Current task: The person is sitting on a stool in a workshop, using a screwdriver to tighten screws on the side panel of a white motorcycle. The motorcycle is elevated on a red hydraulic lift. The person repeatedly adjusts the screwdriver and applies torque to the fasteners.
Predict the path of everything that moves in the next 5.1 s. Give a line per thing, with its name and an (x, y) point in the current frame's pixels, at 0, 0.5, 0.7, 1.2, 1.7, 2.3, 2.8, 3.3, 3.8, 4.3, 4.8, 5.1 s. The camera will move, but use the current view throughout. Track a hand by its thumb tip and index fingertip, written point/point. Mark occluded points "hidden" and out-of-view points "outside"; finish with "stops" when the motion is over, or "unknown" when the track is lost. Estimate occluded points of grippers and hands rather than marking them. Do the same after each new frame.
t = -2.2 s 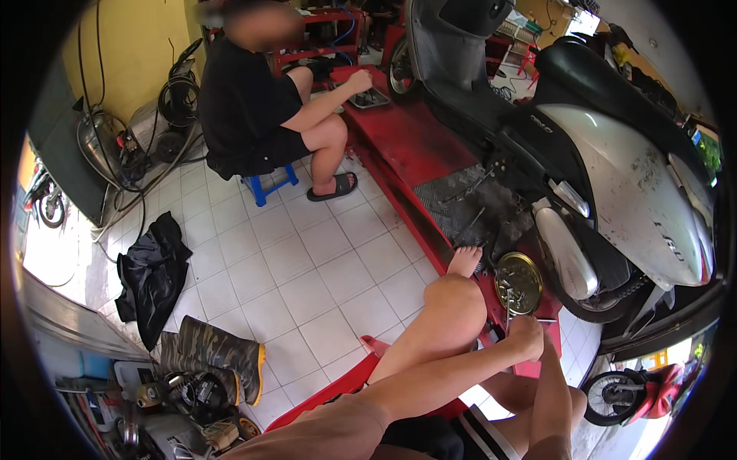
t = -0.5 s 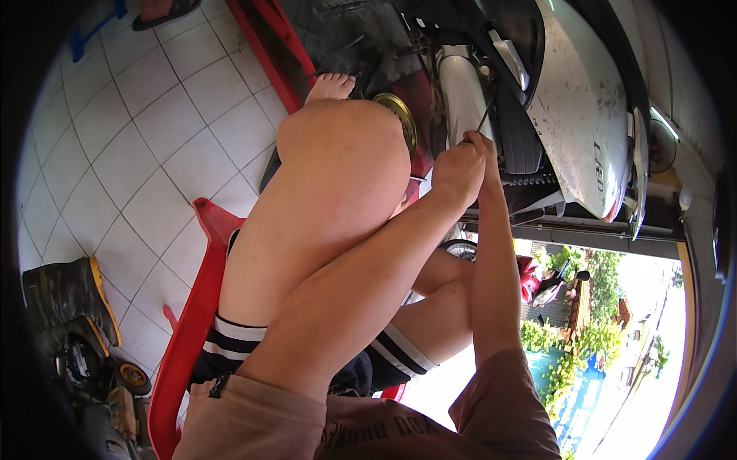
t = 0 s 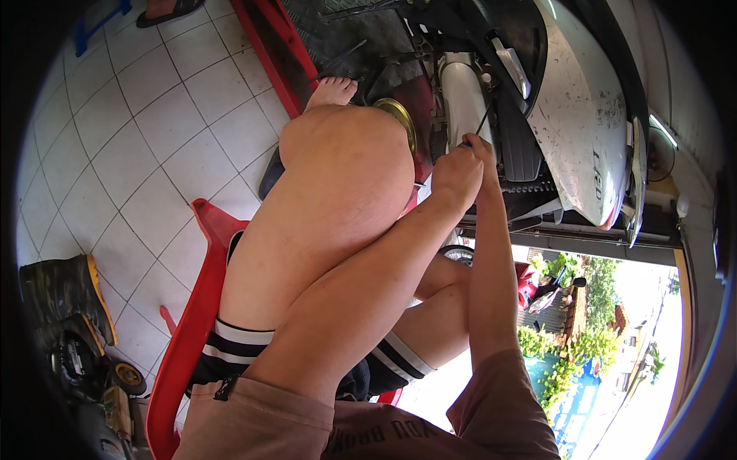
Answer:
blue-handled screwdriver: (470, 141) (483, 123) (484, 108) (476, 108) (474, 110) (466, 119) (472, 116) (471, 121) (451, 138) (461, 144) stops
left hand: (463, 176)/(463, 167) (472, 157)/(475, 133) (471, 136)/(471, 118) (475, 109)/(437, 114) (479, 119)/(442, 120) (463, 117)/(433, 128) (463, 120)/(438, 141) (464, 115)/(437, 134) (446, 168)/(424, 156) (444, 176)/(433, 166) stops
right hand: (465, 139)/(460, 142) (456, 133)/(457, 125) (487, 105)/(475, 96) (475, 105)/(465, 107) (470, 108)/(464, 104) (481, 116)/(470, 114) (476, 117)/(467, 107) (479, 122)/(471, 109) (462, 122)/(447, 122) (466, 128)/(454, 139) stops

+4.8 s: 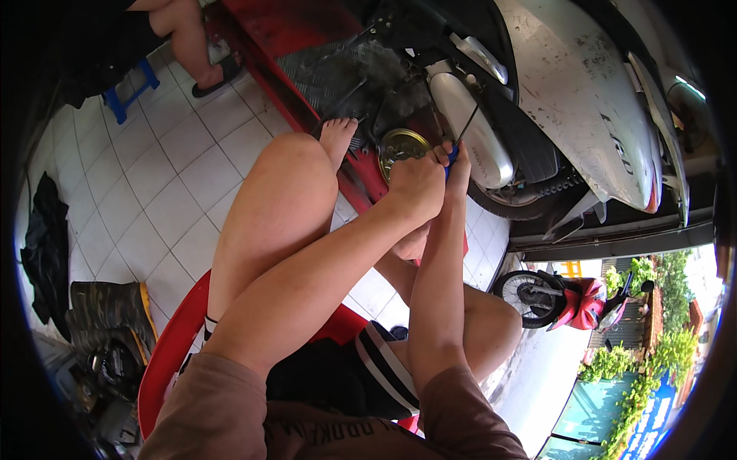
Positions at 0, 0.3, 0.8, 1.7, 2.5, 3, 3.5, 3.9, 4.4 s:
blue-handled screwdriver: (453, 154) (453, 154) (448, 157) (447, 119) (449, 119) (452, 115) stops
left hand: (438, 191)/(426, 188) (438, 190)/(424, 185) (443, 181)/(425, 167) (443, 128)/(435, 149) (445, 122)/(424, 141) (455, 128)/(426, 144) (453, 123)/(425, 143) (455, 124)/(426, 136) (457, 125)/(429, 142)
right hand: (461, 138)/(450, 151) (462, 137)/(450, 152) (467, 133)/(458, 146) (458, 120)/(441, 112) (462, 119)/(442, 114) (463, 115)/(446, 113) (463, 116)/(447, 112) stops

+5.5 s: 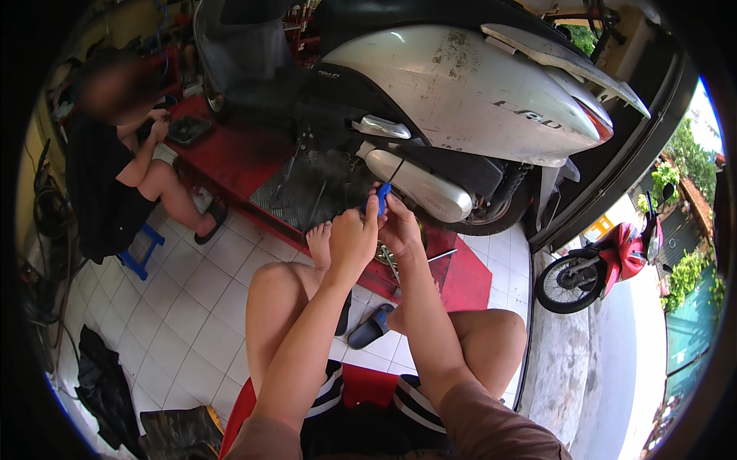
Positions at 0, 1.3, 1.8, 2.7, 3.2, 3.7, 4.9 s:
blue-handled screwdriver: (383, 193) (381, 197) (387, 206) (378, 224) (388, 226) (400, 225) (432, 216)
left hand: (380, 198)/(373, 217) (387, 210)/(369, 210) (388, 225)/(372, 220) (398, 222)/(404, 240) (402, 227)/(406, 242) (408, 227)/(382, 231) (433, 257)/(431, 254)
right hand: (394, 191)/(379, 188) (395, 187)/(381, 192) (394, 190)/(390, 201) (414, 156)/(413, 150) (399, 208)/(395, 210) (396, 209)/(387, 212) (434, 188)/(427, 192)

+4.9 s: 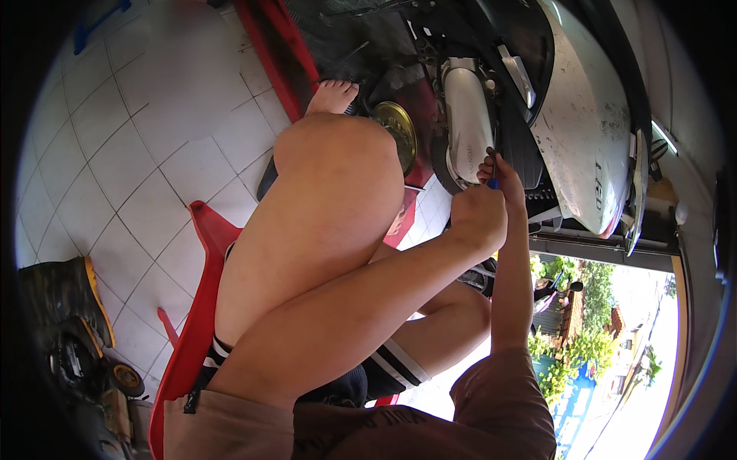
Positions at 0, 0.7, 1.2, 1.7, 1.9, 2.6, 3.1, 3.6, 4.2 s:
blue-handled screwdriver: (493, 181) (500, 224) (495, 239) (503, 234) stops
left hand: (487, 222)/(483, 217) (493, 249)/(492, 227) (495, 266)/(503, 243) (498, 263)/(512, 243) stops
right hand: (498, 154)/(488, 150) (508, 216)/(500, 208) (500, 220)/(496, 214) (512, 216)/(510, 203) stops

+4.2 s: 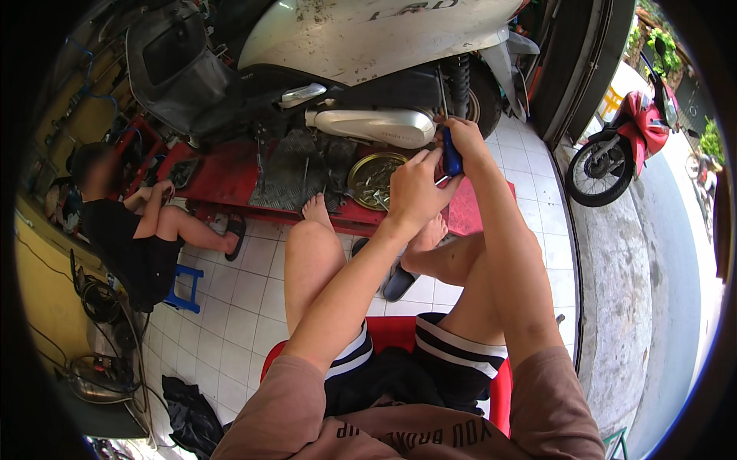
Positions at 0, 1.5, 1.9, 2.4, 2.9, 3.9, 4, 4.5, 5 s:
blue-handled screwdriver: (449, 144) (451, 141) (430, 130) (436, 124) (434, 126) (436, 127) (438, 121) (441, 120) (425, 125)
left hand: (461, 178)/(445, 151) (459, 169)/(442, 154) (443, 143)/(429, 152) (433, 129)/(451, 144) (443, 139)/(426, 149) (446, 140)/(424, 151) (445, 128)/(434, 150) (450, 137)/(429, 147) (408, 135)/(438, 148)
right hand: (446, 122)/(435, 120) (445, 117)/(434, 119) (438, 116)/(419, 116) (441, 109)/(429, 121) (441, 108)/(429, 119) (440, 110)/(430, 124) (447, 105)/(430, 115) (446, 101)/(433, 111) (436, 118)/(418, 118)

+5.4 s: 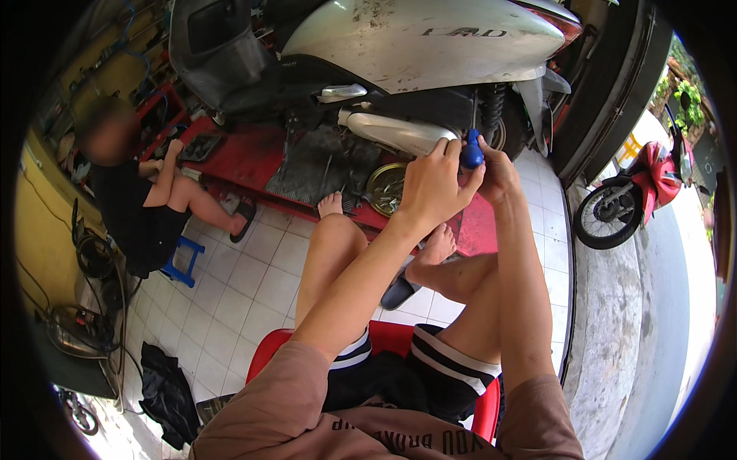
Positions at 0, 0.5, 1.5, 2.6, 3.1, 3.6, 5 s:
left hand: (479, 164)/(457, 157) (457, 144)/(481, 168) (479, 163)/(454, 165) (461, 150)/(473, 180) (477, 164)/(451, 177) (476, 164)/(452, 165) (470, 152)/(457, 171)

